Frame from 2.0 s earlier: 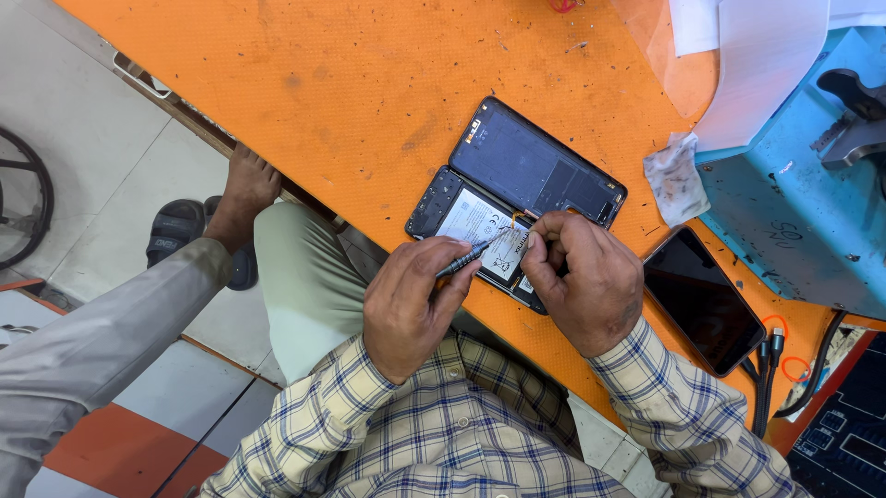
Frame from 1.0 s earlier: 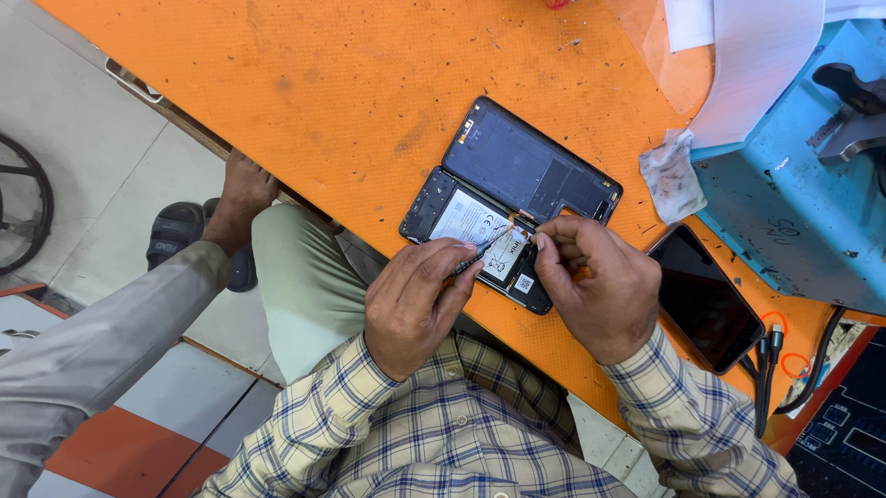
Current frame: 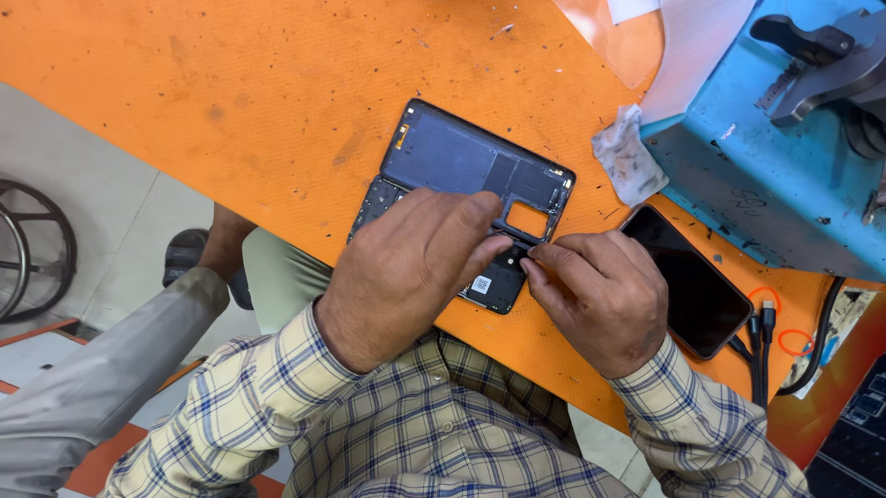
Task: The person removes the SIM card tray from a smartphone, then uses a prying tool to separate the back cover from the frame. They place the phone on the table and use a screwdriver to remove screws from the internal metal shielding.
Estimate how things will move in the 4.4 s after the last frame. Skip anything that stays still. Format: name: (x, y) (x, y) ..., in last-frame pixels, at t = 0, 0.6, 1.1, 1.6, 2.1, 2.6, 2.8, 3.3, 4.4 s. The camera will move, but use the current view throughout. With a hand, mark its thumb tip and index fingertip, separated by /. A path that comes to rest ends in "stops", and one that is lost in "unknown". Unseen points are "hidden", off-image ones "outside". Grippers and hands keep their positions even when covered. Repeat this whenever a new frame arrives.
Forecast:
left hand: (508, 252)/(493, 193) (509, 238)/(506, 180) (535, 243)/(530, 211) (535, 251)/(564, 214) (502, 226)/(527, 188) (510, 218)/(512, 188) (501, 223)/(502, 190) (474, 170)/(441, 128) (527, 238)/(516, 185)
right hand: (529, 266)/(543, 251) (536, 260)/(550, 245) (554, 248)/(562, 236) (568, 231)/(571, 215) (538, 205)/(542, 179) (520, 208)/(516, 180) (520, 207)/(519, 192) (487, 188)/(489, 171) (541, 197)/(544, 173)

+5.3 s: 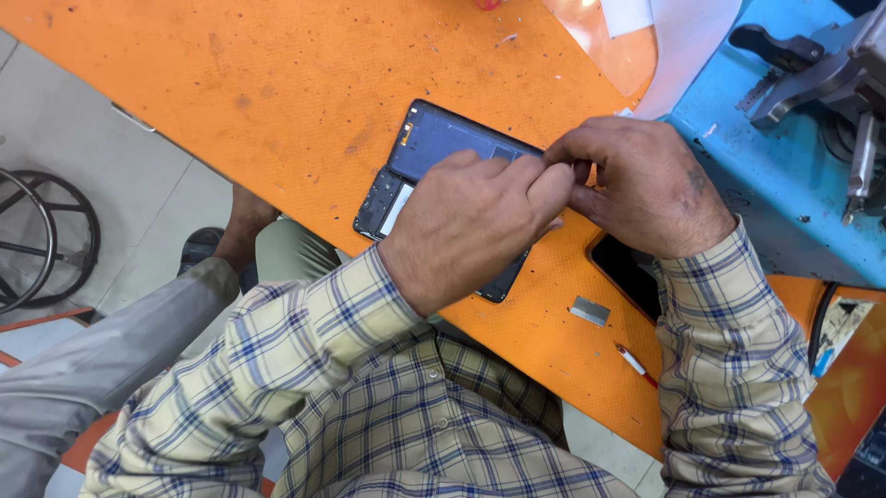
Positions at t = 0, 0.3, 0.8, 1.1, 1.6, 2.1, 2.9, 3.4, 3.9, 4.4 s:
precision screwdriver: hidden hidden hidden hidden hidden (450, 155) (448, 247) hidden hidden hidden
left hand: (529, 214)/(540, 187) (543, 221)/(546, 186) (547, 220)/(556, 178) (541, 245)/(566, 183) (515, 243)/(552, 185) (484, 180)/(447, 100) (477, 266)/(456, 193) (475, 268)/(496, 223) (475, 261)/(495, 222) (486, 261)/(489, 210)
right hand: (558, 193)/(552, 160) (559, 188)/(553, 155) (555, 190)/(547, 159) (545, 192)/(550, 165) (540, 191)/(542, 159) (493, 202)/(501, 182) (491, 176)/(488, 160) (497, 168)/(497, 151) stops

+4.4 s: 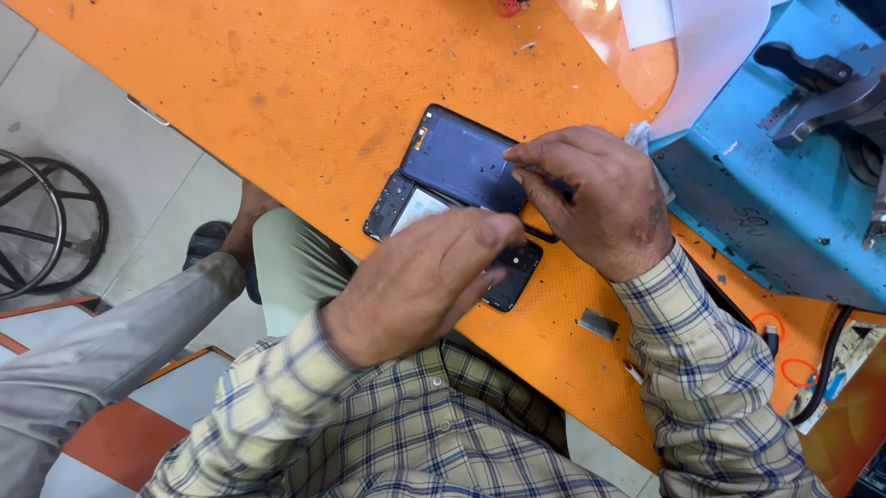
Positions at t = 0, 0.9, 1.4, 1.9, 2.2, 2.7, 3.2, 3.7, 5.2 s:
precision screwdriver: hidden (473, 246) (466, 250) (466, 249) (465, 239) (463, 222) (461, 203) (450, 275) hidden
left hand: (498, 265)/(503, 214) (493, 270)/(493, 211) (490, 270)/(482, 205) (490, 272)/(480, 203) (477, 288)/(523, 245) (484, 270)/(508, 218) (495, 221)/(466, 159) (481, 293)/(461, 229) (476, 321)/(502, 287)
right hand: (516, 176)/(517, 157) (519, 192)/(517, 168) (515, 211)/(509, 189) (514, 211)/(510, 189) (513, 212)/(510, 188) (518, 209)/(512, 186) (497, 228)/(502, 208) (505, 180)/(506, 164) (526, 264)/(538, 235)

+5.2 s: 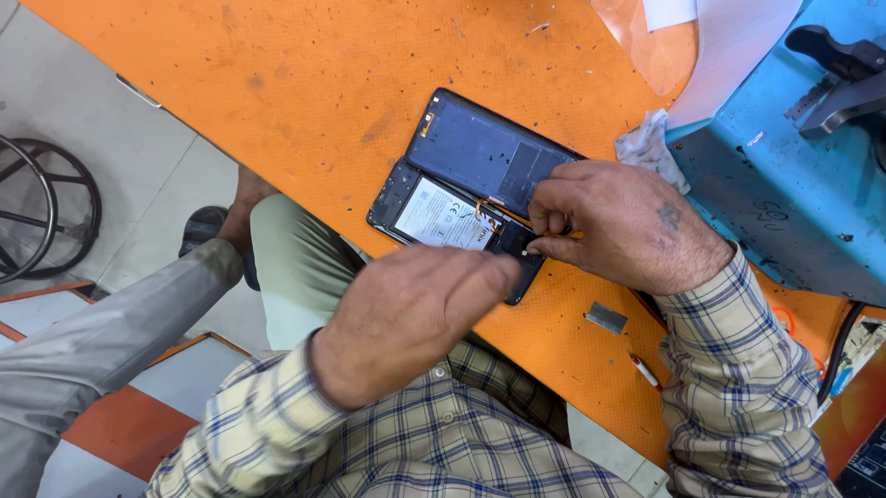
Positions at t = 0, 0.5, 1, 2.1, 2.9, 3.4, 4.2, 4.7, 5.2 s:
left hand: (488, 316)/(515, 282) (499, 299)/(508, 262) (492, 306)/(524, 268) (489, 264)/(452, 216) (512, 333)/(540, 301) (496, 318)/(521, 280) (517, 316)/(543, 286) (509, 322)/(544, 291) (498, 275)/(481, 229)
right hand: (536, 256)/(548, 227) (536, 255)/(543, 228) (540, 255)/(542, 229) (514, 180)/(513, 160) (535, 253)/(549, 231) (532, 247)/(548, 225) (538, 245)/(545, 227) (533, 246)/(544, 226) (534, 254)/(537, 229)

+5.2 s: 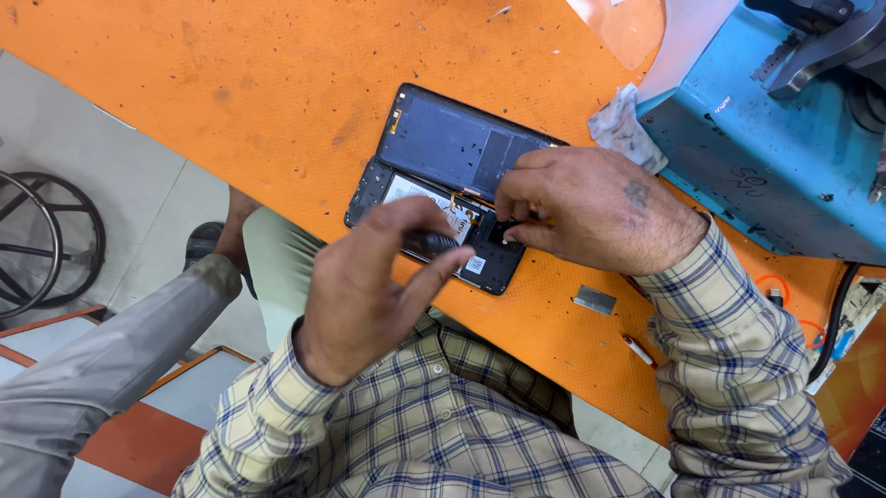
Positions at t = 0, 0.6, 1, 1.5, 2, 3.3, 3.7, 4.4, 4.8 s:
precision screwdriver: (432, 245) (409, 225) (461, 274) hidden hidden hidden (460, 255) (402, 232) (459, 291)
left hand: (472, 266)/(449, 220) (448, 230)/(389, 191) (491, 291)/(467, 243) (497, 326)/(522, 291) (502, 317)/(529, 289) (498, 313)/(532, 276) (487, 277)/(471, 234) (439, 235)/(383, 203) (484, 305)/(461, 257)
right hand: (513, 242)/(514, 217) (493, 167)/(487, 145) (516, 226)/(516, 200) (519, 230)/(528, 206) (520, 229)/(525, 205) (518, 230)/(526, 208) (519, 235)/(521, 212) (479, 180)/(477, 159) (514, 239)/(520, 213)

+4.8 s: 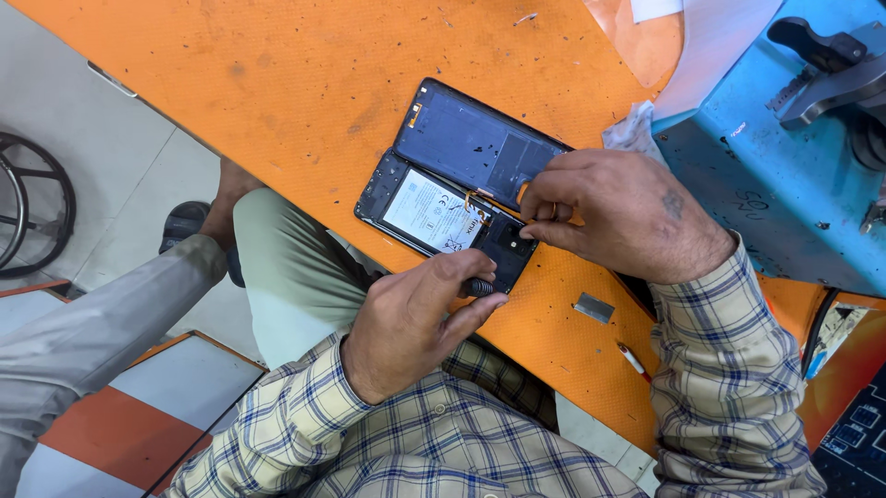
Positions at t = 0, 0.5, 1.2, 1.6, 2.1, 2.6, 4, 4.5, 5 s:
precision screwdriver: (476, 288) (492, 290) hidden hidden hidden hidden (451, 212) (465, 261) (489, 276)
left hand: (499, 304)/(481, 254) (502, 303)/(490, 259) (519, 326)/(546, 297) (523, 304)/(524, 274) (525, 317)/(555, 284) (508, 322)/(542, 285) (491, 223)/(445, 182) (492, 269)/(454, 230) (512, 293)/(494, 247)
right hand: (529, 239)/(537, 214) (534, 241)/(543, 221) (533, 241)/(543, 218) (534, 242)/(536, 221) (529, 244)/(541, 219) (539, 238)/(539, 214) (515, 230)/(519, 211) (530, 195)/(530, 172) (539, 239)/(541, 219)

